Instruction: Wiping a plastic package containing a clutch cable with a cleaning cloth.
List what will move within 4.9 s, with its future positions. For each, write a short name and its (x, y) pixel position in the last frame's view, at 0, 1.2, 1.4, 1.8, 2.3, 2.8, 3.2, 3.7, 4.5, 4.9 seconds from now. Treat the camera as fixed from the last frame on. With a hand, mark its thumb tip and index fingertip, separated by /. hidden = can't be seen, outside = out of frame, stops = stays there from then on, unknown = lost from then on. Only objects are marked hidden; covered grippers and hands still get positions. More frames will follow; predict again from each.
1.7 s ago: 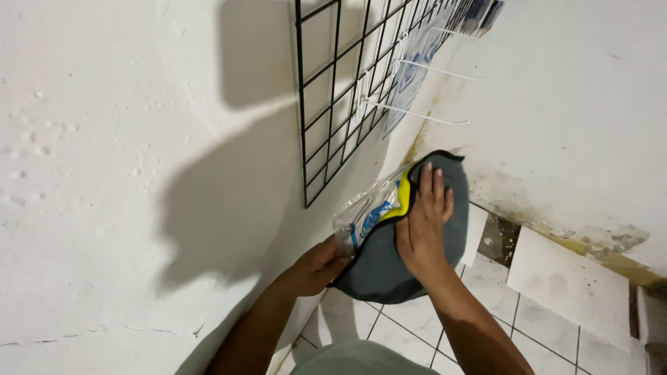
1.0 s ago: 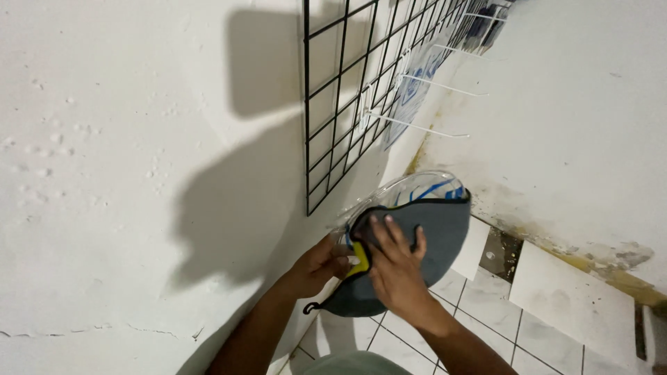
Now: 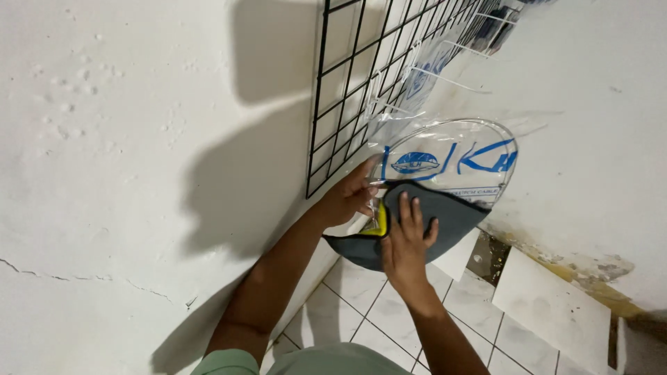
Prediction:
clear plastic clutch cable package with blue print: (440, 175) (437, 177) (438, 177) (435, 179) (423, 181) (411, 184) (420, 193) (419, 191) (419, 196) (391, 196)
grey and yellow cleaning cloth: (409, 224) (395, 236) (408, 246) (438, 247) (448, 218) (457, 208) (440, 227) (416, 256) (438, 261) (403, 264)
left hand: (370, 191)/(374, 153) (364, 192)/(361, 158) (368, 191)/(365, 157) (374, 198)/(372, 161) (378, 210)/(382, 171) (377, 213)/(383, 178) (375, 211)/(383, 177) (376, 211)/(382, 175) (377, 199)/(379, 178) (378, 217)/(371, 174)
right hand: (384, 234)/(383, 209) (370, 238)/(370, 215) (384, 254)/(386, 234) (453, 229)/(465, 206) (430, 198)/(437, 172) (440, 181)/(452, 150) (454, 201)/(475, 176) (445, 234)/(447, 216) (437, 259)/(438, 248) (396, 273)/(393, 265)

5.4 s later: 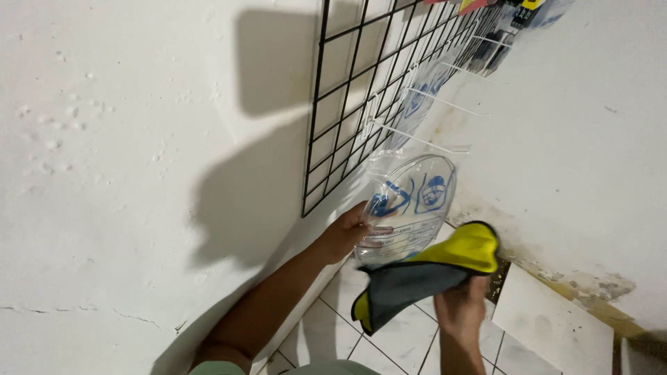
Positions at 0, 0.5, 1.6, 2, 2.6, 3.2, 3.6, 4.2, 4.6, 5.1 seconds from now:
clear plastic clutch cable package with blue print: (409, 208) (420, 226) (390, 211) (379, 220) (420, 186) (391, 224) (405, 183) (388, 214) (390, 208) (417, 210)
grey and yellow cleaning cloth: (427, 273) (464, 256) (425, 253) (433, 250) (410, 251) (404, 267) (403, 242) (415, 241) (390, 280) (416, 284)
left hand: (370, 233)/(381, 204) (375, 221)/(391, 205) (368, 231)/(379, 213) (366, 229)/(375, 216) (362, 223)/(373, 217) (367, 218)/(381, 216) (360, 218)/(372, 199) (365, 220)/(379, 207) (360, 215)/(376, 206) (362, 213)/(372, 193)
right hand: (479, 275)/(465, 252) (458, 250)/(462, 227) (385, 239)/(405, 202) (383, 231)/(401, 193) (367, 237)/(376, 201) (404, 244)/(419, 215) (365, 236)/(376, 201) (409, 215)/(423, 185) (414, 260)/(416, 234) (458, 264)/(457, 259)

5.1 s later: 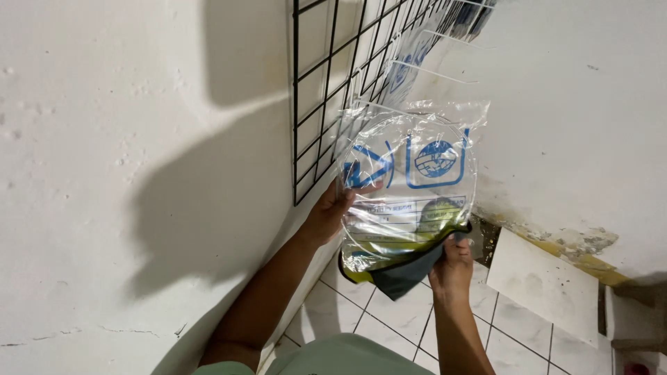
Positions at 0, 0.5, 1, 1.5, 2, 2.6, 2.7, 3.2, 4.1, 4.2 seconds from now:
clear plastic clutch cable package with blue print: (409, 185) (446, 177) (442, 177) (438, 181) (427, 169) (442, 180) (437, 179) (441, 187) (427, 177) (429, 179)
grey and yellow cleaning cloth: (412, 258) (434, 260) (436, 262) (481, 230) (392, 237) (390, 243) (384, 252) (400, 256) (429, 237) (428, 239)
left hand: (354, 194)/(363, 173) (375, 220)/(378, 180) (374, 215)/(378, 179) (373, 219)/(384, 181) (365, 223)/(379, 186) (371, 221)/(384, 187) (371, 222)/(382, 187) (374, 224)/(389, 194) stops
right hand: (451, 236)/(450, 230) (485, 236)/(476, 233) (488, 242)/(480, 237) (493, 207)/(519, 210) (403, 209)/(400, 204) (387, 207)/(381, 202) (386, 217)/(379, 211) (412, 236)/(406, 230) (403, 228)/(395, 222) (411, 224)/(404, 217)

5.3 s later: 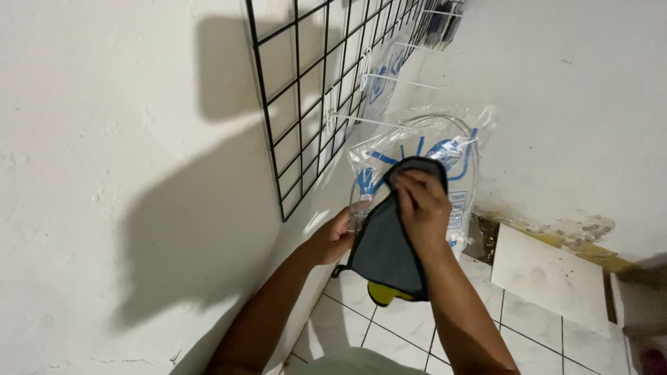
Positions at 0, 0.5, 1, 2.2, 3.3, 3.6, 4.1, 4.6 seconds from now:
clear plastic clutch cable package with blue print: (422, 154) (404, 188) (419, 190) (419, 188) (380, 222) (392, 222) (364, 292) (389, 266)
grey and yellow cleaning cloth: (396, 231) (427, 242) (381, 275) (440, 268) (486, 270) (403, 261) (419, 233) (439, 242)
left hand: (355, 236)/(366, 204) (364, 234)/(373, 203) (364, 235)/(370, 201) (363, 232)/(352, 188) (362, 240)/(366, 207) (365, 254)/(364, 208) (380, 282)/(366, 289) (379, 271)/(396, 249)
right hand: (398, 185)/(395, 178) (428, 215)/(429, 210) (383, 252)/(378, 246) (483, 229)/(469, 241) (550, 245)/(533, 231) (373, 284)/(370, 268) (372, 271)/(373, 249) (430, 222)/(423, 224)

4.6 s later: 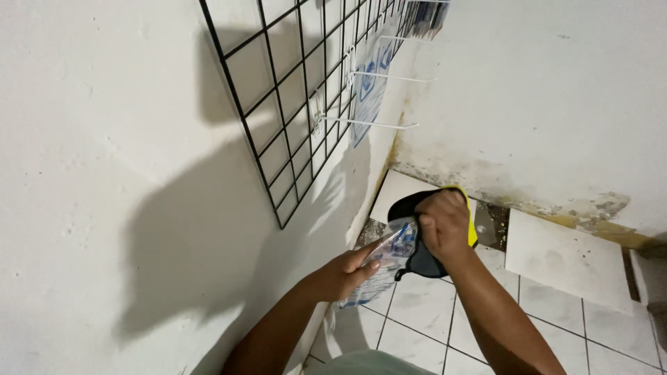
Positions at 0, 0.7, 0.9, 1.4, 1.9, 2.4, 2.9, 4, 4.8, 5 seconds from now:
clear plastic clutch cable package with blue print: (384, 262) (391, 260) (384, 240) (386, 234) (397, 235) (393, 237) (350, 258) (350, 229) (365, 239) (377, 243)
grey and yellow cleaning cloth: (432, 234) (446, 250) (463, 281) (481, 248) (442, 238) (462, 226) (401, 232) (418, 203) (418, 229) (417, 216)
left hand: (375, 268)/(391, 244) (350, 255)/(362, 230) (332, 236)/(336, 203) (339, 242)/(339, 195) (328, 219)/(353, 187) (340, 204)/(356, 194) (350, 217)/(357, 222) (272, 219)/(298, 207) (293, 218)/(314, 203) (321, 223)/(316, 196)
right hand: (421, 215)/(416, 217) (477, 211)/(466, 221) (521, 244)/(496, 241) (521, 224)/(497, 213) (449, 214)/(453, 194) (489, 202)/(488, 192) (368, 214)/(357, 198) (450, 155)/(433, 145) (419, 206)/(417, 182) (414, 215)/(418, 196)

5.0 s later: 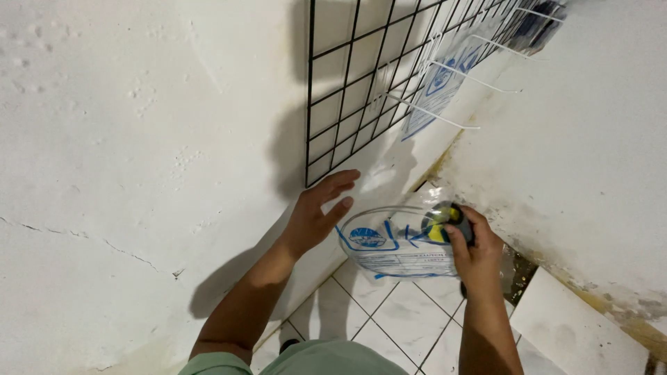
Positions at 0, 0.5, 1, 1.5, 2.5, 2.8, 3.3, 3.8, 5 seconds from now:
clear plastic clutch cable package with blue print: (398, 242) (383, 257) (364, 259) (381, 242) (389, 217) (386, 210) (389, 220) (389, 226) (384, 224)
grey and yellow cleaning cloth: (448, 229) (438, 242) (407, 268) (443, 272) (554, 269) (514, 240) (457, 219) (448, 247) (441, 244)
left hand: (353, 197)/(358, 172) (410, 213)/(409, 211) (395, 209)/(396, 205) (352, 179)/(354, 184) (317, 193)/(322, 192) (315, 193)/(320, 193) stops
right hand: (445, 228)/(457, 210) (444, 237)/(453, 231) (408, 251)/(405, 244) (448, 256)/(443, 249) (613, 275)/(602, 244) (571, 257)/(558, 226) (471, 220)/(499, 194) (477, 211)/(468, 219) (453, 208)/(454, 198)

